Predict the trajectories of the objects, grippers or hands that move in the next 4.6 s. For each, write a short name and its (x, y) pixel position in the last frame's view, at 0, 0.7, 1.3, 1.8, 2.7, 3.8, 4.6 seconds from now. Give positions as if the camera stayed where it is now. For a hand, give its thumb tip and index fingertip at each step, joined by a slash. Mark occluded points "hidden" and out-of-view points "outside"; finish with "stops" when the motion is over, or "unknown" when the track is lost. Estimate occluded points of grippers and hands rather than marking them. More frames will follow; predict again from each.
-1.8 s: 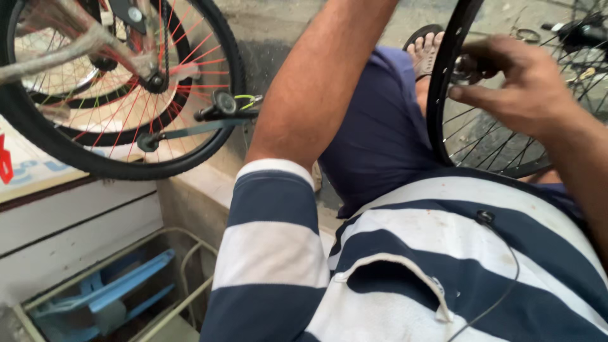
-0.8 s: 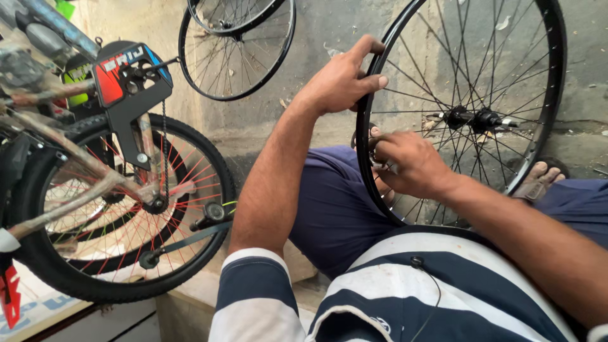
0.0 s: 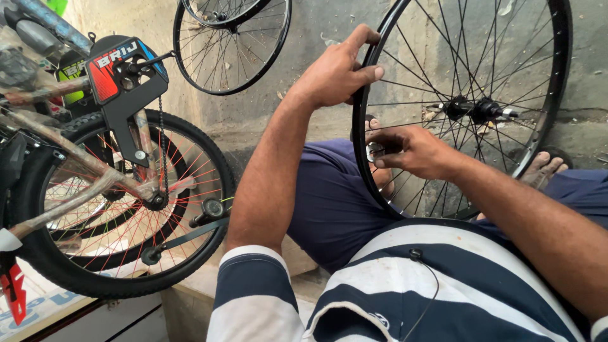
small round metal spoke wrench: (375, 151) (373, 150) (398, 154) (375, 144) stops
left hand: (381, 71)/(378, 40) (398, 22)/outside (379, 72)/(385, 20) (380, 73)/(386, 20) (384, 73)/(385, 26) (386, 75)/(387, 29) (383, 65)/(379, 33)
right hand: (377, 166)/(366, 143) (374, 167)/(375, 154) (394, 168)/(396, 156) (379, 151)/(375, 142) (382, 153)/(383, 136) (375, 147)/(378, 133) (375, 154)/(369, 138)

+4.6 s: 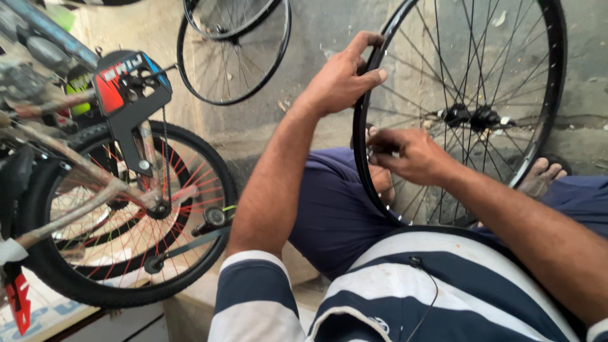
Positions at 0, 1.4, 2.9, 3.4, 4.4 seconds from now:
small round metal spoke wrench: (374, 152) (377, 163) (378, 164) (377, 164) (391, 174)
left hand: (380, 75)/(376, 45) (381, 71)/(381, 34) (383, 70)/(383, 31) (382, 70)/(383, 32) (372, 93)/(375, 38)
right hand: (375, 162)/(369, 146) (383, 171)/(379, 151) (378, 175)/(370, 158) (376, 177)/(363, 159) (391, 180)/(386, 171)

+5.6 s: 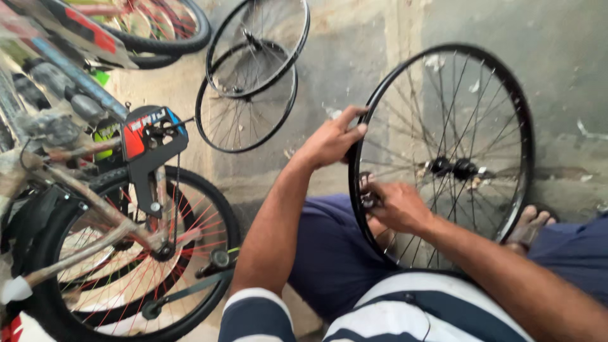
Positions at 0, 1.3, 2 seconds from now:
small round metal spoke wrench: (369, 199) (373, 198) (387, 220)
left hand: (364, 128)/(367, 112) (371, 120)/(372, 106) (370, 136)/(380, 86)
right hand: (374, 204)/(371, 183) (377, 207)/(364, 186) (389, 224)/(384, 216)

